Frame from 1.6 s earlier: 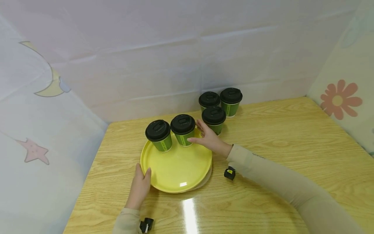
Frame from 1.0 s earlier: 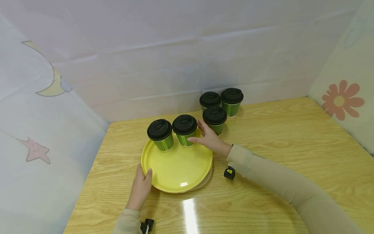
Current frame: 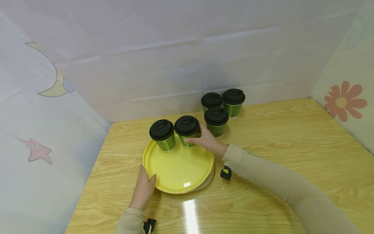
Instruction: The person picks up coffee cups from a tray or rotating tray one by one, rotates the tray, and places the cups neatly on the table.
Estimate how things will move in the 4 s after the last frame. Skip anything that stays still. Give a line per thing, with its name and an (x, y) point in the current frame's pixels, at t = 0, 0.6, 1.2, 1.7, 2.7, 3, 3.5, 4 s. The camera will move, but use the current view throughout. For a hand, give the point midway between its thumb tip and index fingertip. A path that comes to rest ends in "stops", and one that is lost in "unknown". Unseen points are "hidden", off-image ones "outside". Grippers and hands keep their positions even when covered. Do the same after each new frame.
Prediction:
green coffee cup with black lid: (188, 131) (188, 131) (188, 132) (191, 132) (199, 128) (202, 127) (209, 124) (214, 122)
right hand: (192, 130) (191, 130) (191, 130) (193, 131) (202, 128) (205, 126) (212, 122) (217, 120)

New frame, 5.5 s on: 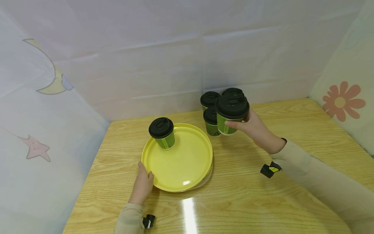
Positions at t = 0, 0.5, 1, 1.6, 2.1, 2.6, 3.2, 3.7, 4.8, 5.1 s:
green coffee cup with black lid: (231, 114) (236, 114) (240, 114) (243, 114) (243, 116) (242, 117) (241, 117) stops
right hand: (236, 110) (240, 110) (244, 110) (246, 111) (247, 112) (245, 114) stops

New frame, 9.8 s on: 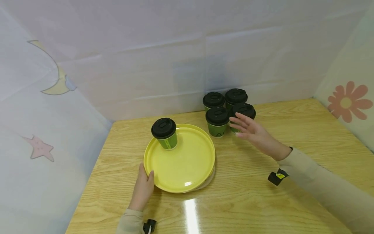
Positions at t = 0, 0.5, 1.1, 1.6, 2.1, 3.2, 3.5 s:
right hand: (240, 122) (232, 126) (221, 129) (217, 130) (213, 131) stops

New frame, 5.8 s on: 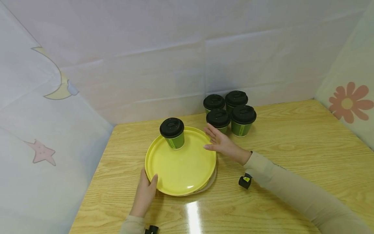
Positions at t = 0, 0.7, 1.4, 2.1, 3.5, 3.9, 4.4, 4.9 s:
green coffee cup with black lid: (173, 133) (175, 133) (177, 133) (179, 133) (182, 132) (185, 133) stops

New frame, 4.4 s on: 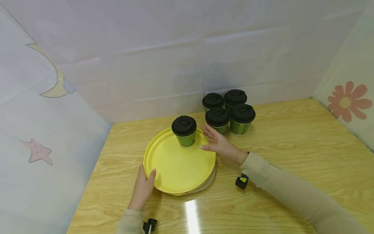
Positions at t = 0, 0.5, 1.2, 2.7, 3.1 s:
left hand: (154, 167) (155, 167) (154, 168) (149, 171) (147, 171)
right hand: (208, 134) (207, 134) (206, 133) (201, 133) (196, 134)

